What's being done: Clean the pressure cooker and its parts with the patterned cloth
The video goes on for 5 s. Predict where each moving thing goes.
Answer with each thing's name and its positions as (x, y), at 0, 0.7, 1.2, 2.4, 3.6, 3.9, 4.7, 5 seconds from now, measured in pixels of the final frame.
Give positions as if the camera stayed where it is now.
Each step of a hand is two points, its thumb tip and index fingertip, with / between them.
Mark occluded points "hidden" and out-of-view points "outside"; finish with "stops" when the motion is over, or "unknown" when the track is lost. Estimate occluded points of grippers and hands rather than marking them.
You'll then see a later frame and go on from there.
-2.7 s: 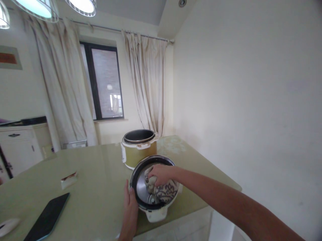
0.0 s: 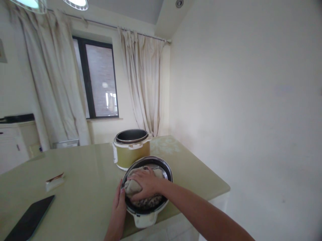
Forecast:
patterned cloth: (142, 188) (143, 189) (144, 176) (170, 186) (156, 164) (142, 170) (157, 173) (159, 177)
right hand: (135, 199)/(127, 179) (134, 202)/(129, 180) (131, 191)/(129, 190) (161, 196)/(155, 175) (148, 168)/(145, 167) (134, 177)/(130, 176) (151, 173)/(148, 164) (155, 175)/(153, 167)

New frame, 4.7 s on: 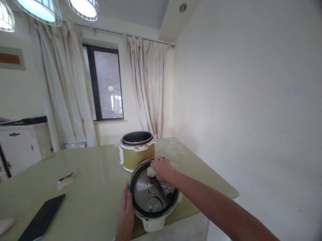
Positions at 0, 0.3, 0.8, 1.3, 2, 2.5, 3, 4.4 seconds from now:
pressure cooker lid: (153, 190) (153, 192) (153, 189) (154, 191) (155, 189) (157, 184) (150, 190) (149, 190)
patterned cloth: (162, 177) (165, 181) (167, 179) (157, 170) (166, 186) (166, 191) (147, 226) (142, 216)
left hand: (129, 191)/(129, 183) (129, 190)/(129, 183) (129, 189)/(130, 182) (129, 189)/(130, 183) (131, 187)/(129, 183) (156, 201)/(141, 192) (126, 187)/(127, 188) (120, 193)/(124, 192)
right hand: (157, 176)/(153, 166) (160, 178)/(158, 170) (159, 179)/(154, 175) (152, 172)/(148, 167) (161, 183)/(161, 173) (164, 187)/(167, 180) (139, 220)/(139, 203) (136, 203)/(132, 196)

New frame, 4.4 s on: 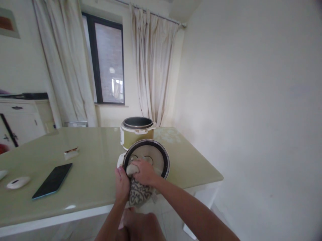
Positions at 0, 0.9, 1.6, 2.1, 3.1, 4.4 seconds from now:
patterned cloth: (138, 185) (134, 169) (151, 157) (148, 175) (155, 166) (135, 151)
right hand: (134, 175)/(131, 170) (130, 161)/(125, 156) (146, 151)/(145, 146) (149, 190)/(145, 164) (155, 171)/(150, 161) (133, 160)/(128, 152)

